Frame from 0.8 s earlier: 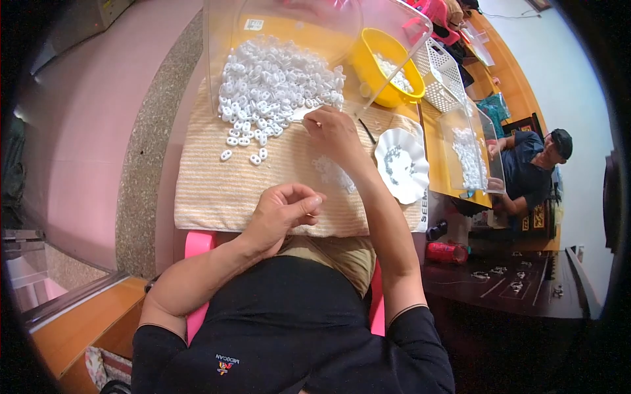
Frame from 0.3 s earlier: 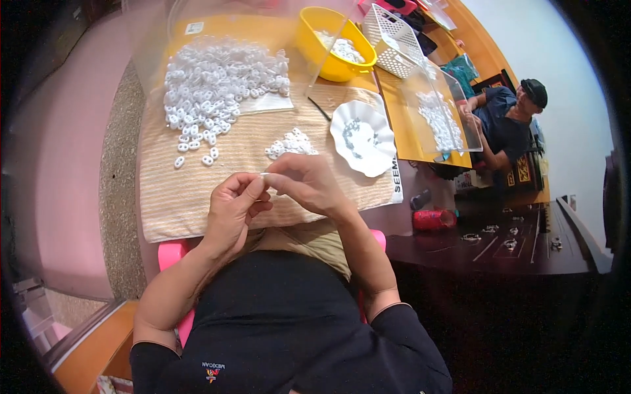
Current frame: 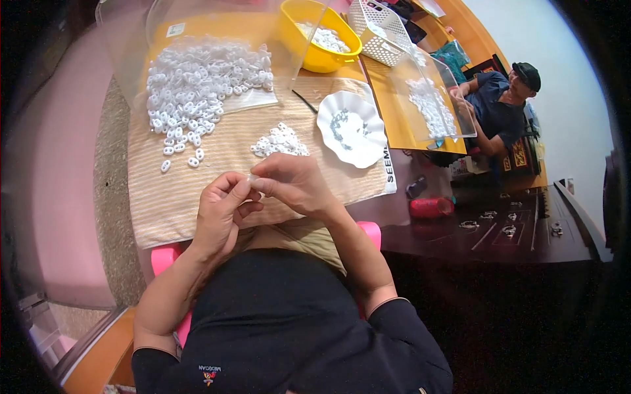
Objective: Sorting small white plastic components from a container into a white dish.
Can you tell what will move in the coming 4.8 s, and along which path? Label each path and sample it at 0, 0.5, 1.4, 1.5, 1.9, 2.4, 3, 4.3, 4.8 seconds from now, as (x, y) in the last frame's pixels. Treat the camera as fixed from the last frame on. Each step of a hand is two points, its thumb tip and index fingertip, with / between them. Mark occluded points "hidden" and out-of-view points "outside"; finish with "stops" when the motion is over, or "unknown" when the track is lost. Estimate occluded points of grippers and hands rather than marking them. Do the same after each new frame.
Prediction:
small white oval plastic component: (251, 177) (250, 187) (256, 191) (256, 191) (258, 192) (262, 192) hidden hidden hidden
left hand: (245, 180)/(249, 182) (241, 182)/(242, 187) (258, 191)/(260, 189) (258, 192)/(260, 189) (261, 193)/(261, 190) (261, 194)/(262, 190) (261, 194)/(262, 189) (265, 197)/(267, 193) (275, 190)/(277, 186)
right hand: (258, 183)/(257, 179) (352, 144)/(352, 136) (351, 144)/(351, 142) (352, 145)/(351, 143) (351, 140)/(352, 137) (350, 138)/(347, 134) (350, 139)/(349, 134) stops

